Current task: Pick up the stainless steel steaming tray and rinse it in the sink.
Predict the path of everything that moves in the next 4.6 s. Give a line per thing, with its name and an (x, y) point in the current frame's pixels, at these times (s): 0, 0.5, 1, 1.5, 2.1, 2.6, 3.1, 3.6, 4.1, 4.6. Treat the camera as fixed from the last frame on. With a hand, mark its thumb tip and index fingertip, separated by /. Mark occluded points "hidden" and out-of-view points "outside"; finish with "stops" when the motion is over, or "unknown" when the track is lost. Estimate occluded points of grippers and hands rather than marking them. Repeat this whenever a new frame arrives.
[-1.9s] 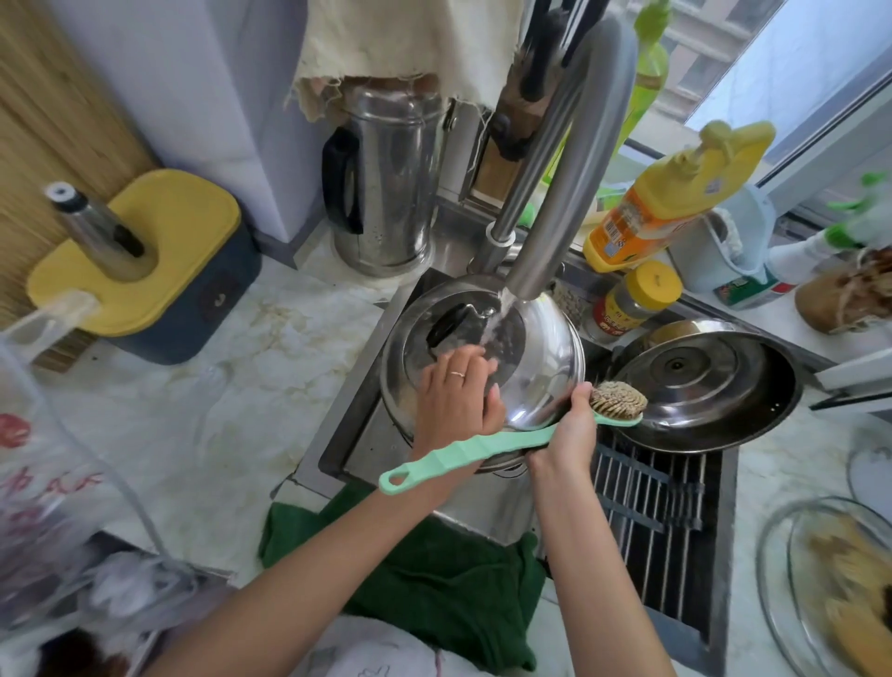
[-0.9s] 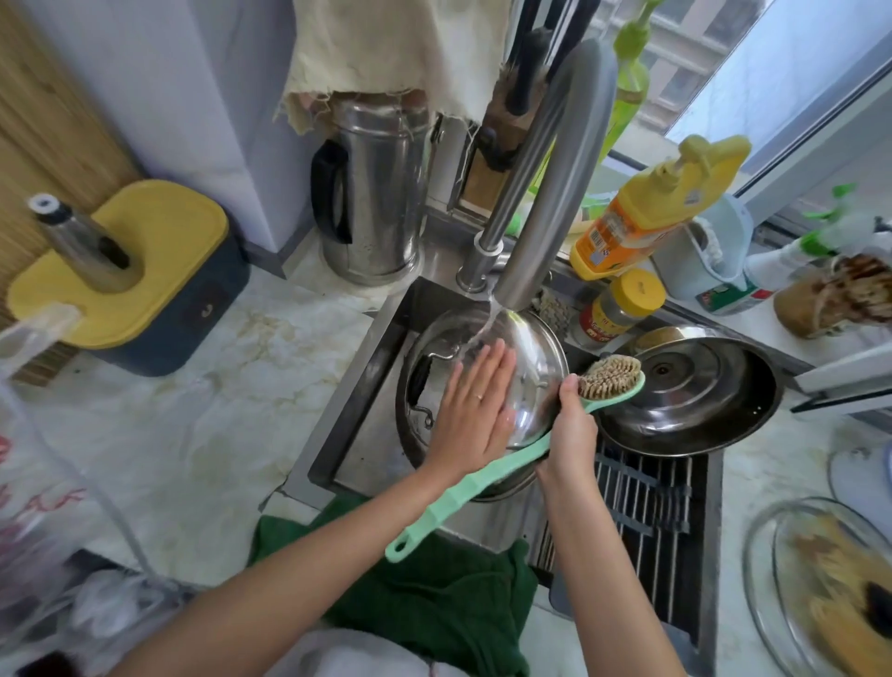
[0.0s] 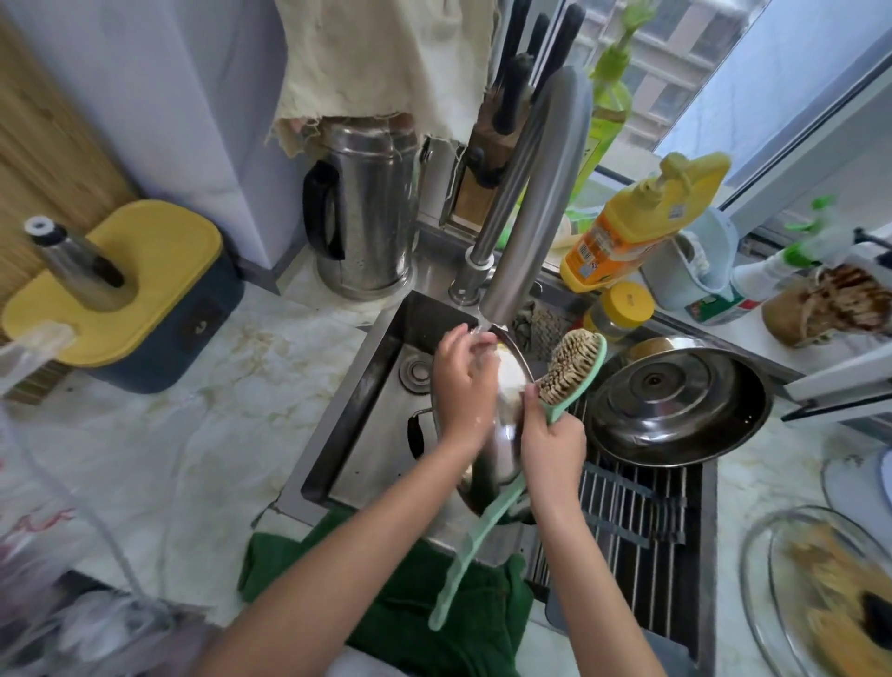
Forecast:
domed steel lid with glass center: (491, 419) (494, 422) (546, 383) (510, 387) (501, 413) (504, 415) (473, 404) (467, 410) (463, 418) (500, 400)
green long-handled dish brush: (521, 477) (543, 487) (603, 470) (568, 464) (578, 503) (558, 485) (517, 464) (501, 476) (467, 457) (482, 476)
left hand: (491, 355)/(496, 342) (471, 326)/(485, 336) (458, 373)/(440, 351) (475, 410)/(449, 357) (455, 349)/(465, 324) (440, 423)/(430, 385) (492, 354)/(478, 312) (483, 308)/(490, 304) (467, 351)/(480, 336) (457, 374)/(454, 403)
right hand: (531, 385)/(519, 424) (541, 387)/(533, 419) (653, 399)/(609, 392) (605, 402)/(561, 401) (601, 408)/(554, 412) (591, 397)/(564, 403) (549, 373)/(516, 378) (527, 364)/(505, 374) (492, 359)/(482, 382) (452, 443)/(470, 453)

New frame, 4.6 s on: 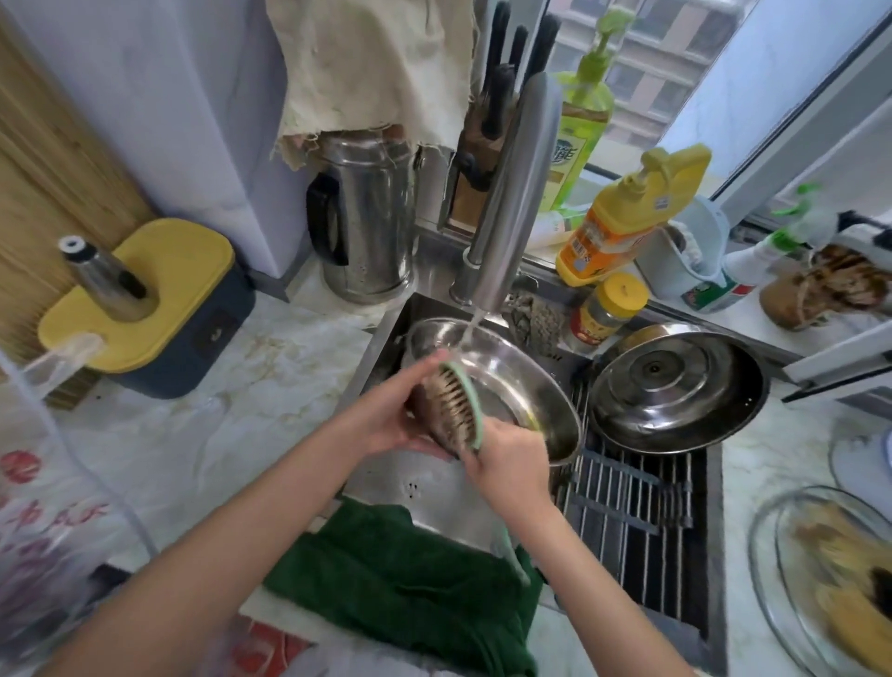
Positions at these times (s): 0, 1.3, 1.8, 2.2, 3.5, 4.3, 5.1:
domed steel lid with glass center: (499, 388) (458, 360) (459, 358) (461, 365) (441, 385) (460, 378) (489, 349)
green long-handled dish brush: (485, 461) (577, 384) (542, 419) (581, 413) (557, 358) (618, 413) (613, 421)
left hand: (457, 364)/(456, 393) (392, 419)/(398, 382) (389, 415)/(394, 373) (392, 422)/(398, 374) (372, 419)/(378, 383) (402, 427)/(395, 363) (414, 422)/(428, 396)
right hand: (455, 430)/(473, 439) (510, 333)/(498, 306) (468, 396)/(447, 366) (507, 376)/(493, 344) (496, 350)/(477, 314) (546, 376)/(545, 348) (599, 368)/(607, 358)

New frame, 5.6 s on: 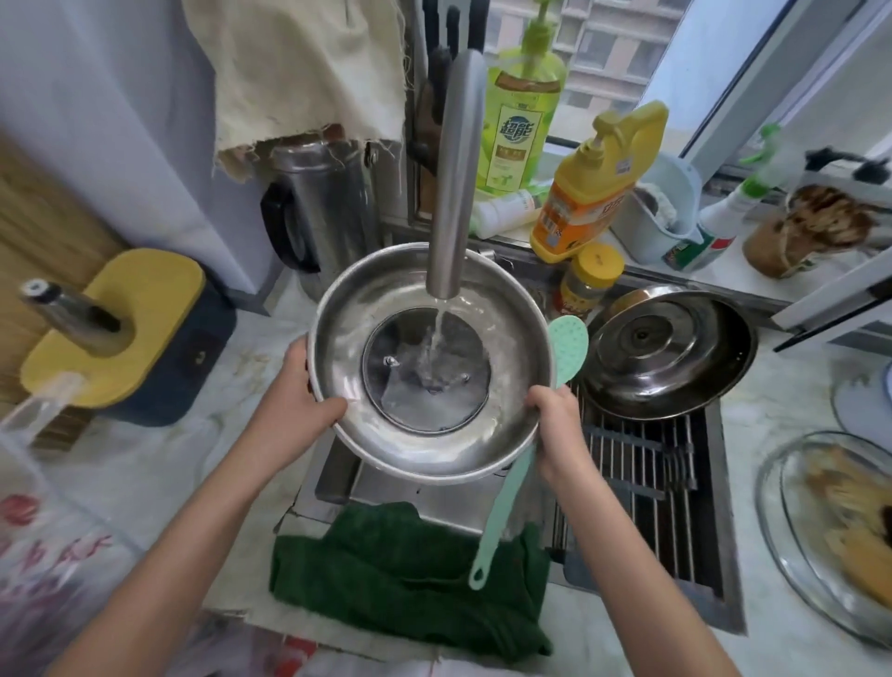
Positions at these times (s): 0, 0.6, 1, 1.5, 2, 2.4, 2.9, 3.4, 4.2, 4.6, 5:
domed steel lid with glass center: (432, 363) (446, 355) (434, 362) (432, 365) (434, 371) (480, 390) (514, 385) (541, 360) (556, 384) (528, 390) (520, 388)
green long-handled dish brush: (530, 447) (536, 438) (521, 441) (525, 441) (530, 453) (569, 461) (604, 435) (655, 369) (687, 427) (661, 435) (643, 437)
left hand: (352, 395)/(337, 336) (486, 392)/(486, 333) (471, 401)/(471, 346) (463, 413)/(477, 357) (473, 416)/(487, 358) (439, 420)/(435, 374) (449, 428)/(451, 413) (521, 427)/(505, 391) (466, 404)/(456, 360) (441, 385)/(433, 371) (435, 387)/(429, 379)
right hand: (523, 400)/(527, 396) (536, 394)/(538, 380) (523, 404)/(526, 389) (525, 407)/(530, 389) (528, 409)/(532, 392) (556, 406)/(561, 402) (586, 382)/(604, 384) (599, 346)/(642, 311) (645, 356)/(670, 360) (619, 356)/(636, 367) (607, 353)/(623, 363)

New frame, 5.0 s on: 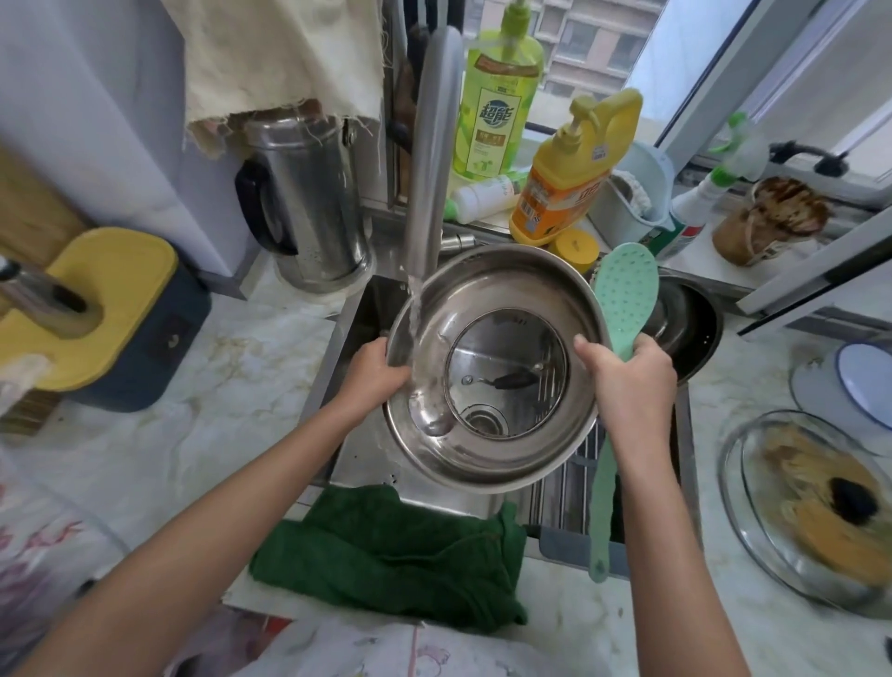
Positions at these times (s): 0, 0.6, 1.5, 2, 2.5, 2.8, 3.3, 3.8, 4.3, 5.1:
domed steel lid with glass center: (498, 368) (479, 368) (452, 310) (474, 320) (488, 329) (460, 367) (408, 318) (455, 337) (452, 374) (458, 358)
green long-handled dish brush: (613, 412) (592, 437) (562, 382) (569, 400) (556, 433) (587, 491) (499, 456) (565, 417) (573, 455) (520, 450)
left hand: (415, 369)/(409, 361) (385, 366)/(401, 301) (357, 325)/(327, 253) (441, 362)/(422, 304) (396, 351)/(419, 293) (371, 368)/(379, 310) (315, 325)/(313, 250) (509, 441)/(500, 409) (410, 327)/(435, 350) (357, 325)/(415, 340)
right hand: (580, 332)/(596, 341) (567, 351)/(556, 362) (544, 321)/(554, 321) (552, 318)/(576, 330) (553, 347)/(565, 362) (545, 398)/(551, 398) (485, 361)/(476, 362) (544, 325)/(571, 336) (541, 382)/(550, 391) (562, 370)/(521, 374)

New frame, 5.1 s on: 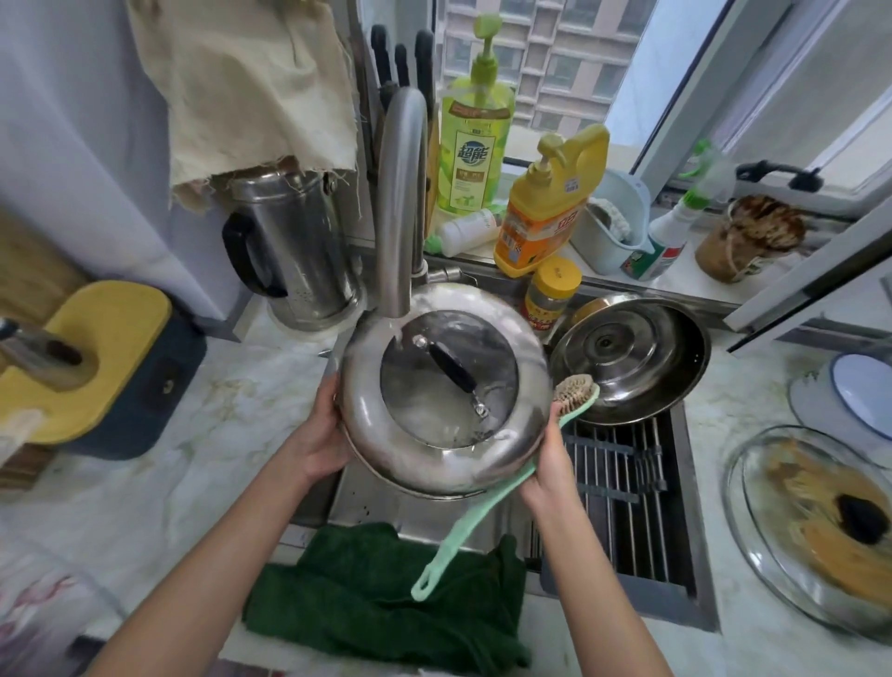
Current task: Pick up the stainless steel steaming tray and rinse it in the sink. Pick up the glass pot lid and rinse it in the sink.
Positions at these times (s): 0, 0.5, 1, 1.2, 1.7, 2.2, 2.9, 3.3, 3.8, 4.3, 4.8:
domed steel lid with glass center: (445, 391) (496, 388) (455, 406) (423, 405) (425, 418) (449, 407) (624, 399) (645, 365) (629, 386) (626, 406) (629, 402)
green long-handled dish brush: (511, 482) (567, 464) (516, 425) (467, 436) (457, 446) (491, 450) (684, 379) (676, 323) (651, 342) (867, 499) (871, 513)
left hand: (343, 364)/(400, 376) (402, 362)/(405, 345) (389, 336)/(407, 346) (432, 354)/(418, 333) (395, 343)/(408, 338) (443, 452)/(445, 400) (549, 382)/(554, 389) (574, 357)/(583, 363) (571, 408)/(552, 391) (546, 425)/(546, 435) (564, 449)/(527, 437)
right hand: (548, 397)/(510, 403) (589, 377)/(560, 376) (496, 355)/(489, 378) (466, 355)/(458, 379) (442, 381)/(443, 406) (507, 364)/(490, 376) (727, 371)/(718, 371) (703, 312)/(695, 308) (685, 310)/(665, 312) (842, 486)/(861, 480) (876, 515)/outside

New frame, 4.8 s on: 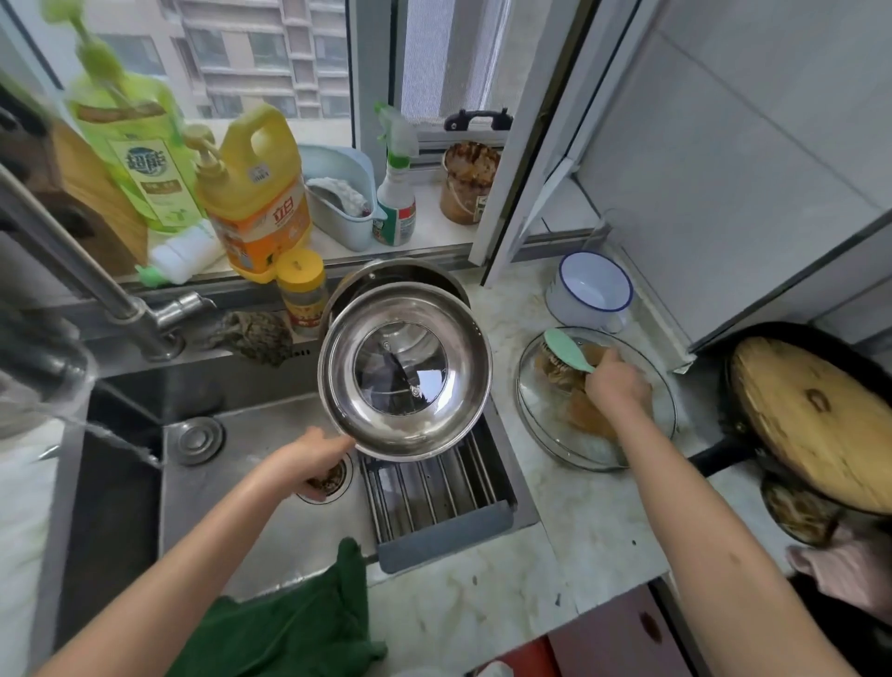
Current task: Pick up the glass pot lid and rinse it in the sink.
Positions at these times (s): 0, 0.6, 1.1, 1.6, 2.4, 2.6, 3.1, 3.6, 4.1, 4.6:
green long-handled dish brush: (602, 374) (433, 361) (255, 458) (183, 420) (164, 429) (162, 456) (227, 461) (165, 471) (262, 429) (191, 417)
large glass pot lid with black knob: (596, 394) (397, 394) (203, 473) (176, 496) (180, 488) (178, 472) (164, 468) (201, 485) (118, 472) (85, 517)
left hand: (354, 436)/(325, 438) (343, 441)/(351, 412) (113, 554)/(136, 497) (46, 555)/(106, 495) (101, 526)/(121, 497) (115, 507)/(118, 465) (108, 507)/(105, 463) (149, 516)/(162, 468) (53, 538)/(57, 467) outside/(2, 516)
right hand: (603, 375)/(619, 357) (395, 347)/(420, 345) (172, 424)/(213, 417) (169, 421)/(162, 411) (143, 425)/(142, 421) (142, 457)/(135, 448) (207, 473)/(192, 459) (136, 478)/(128, 463) (246, 437)/(243, 428) (183, 419)/(184, 415)

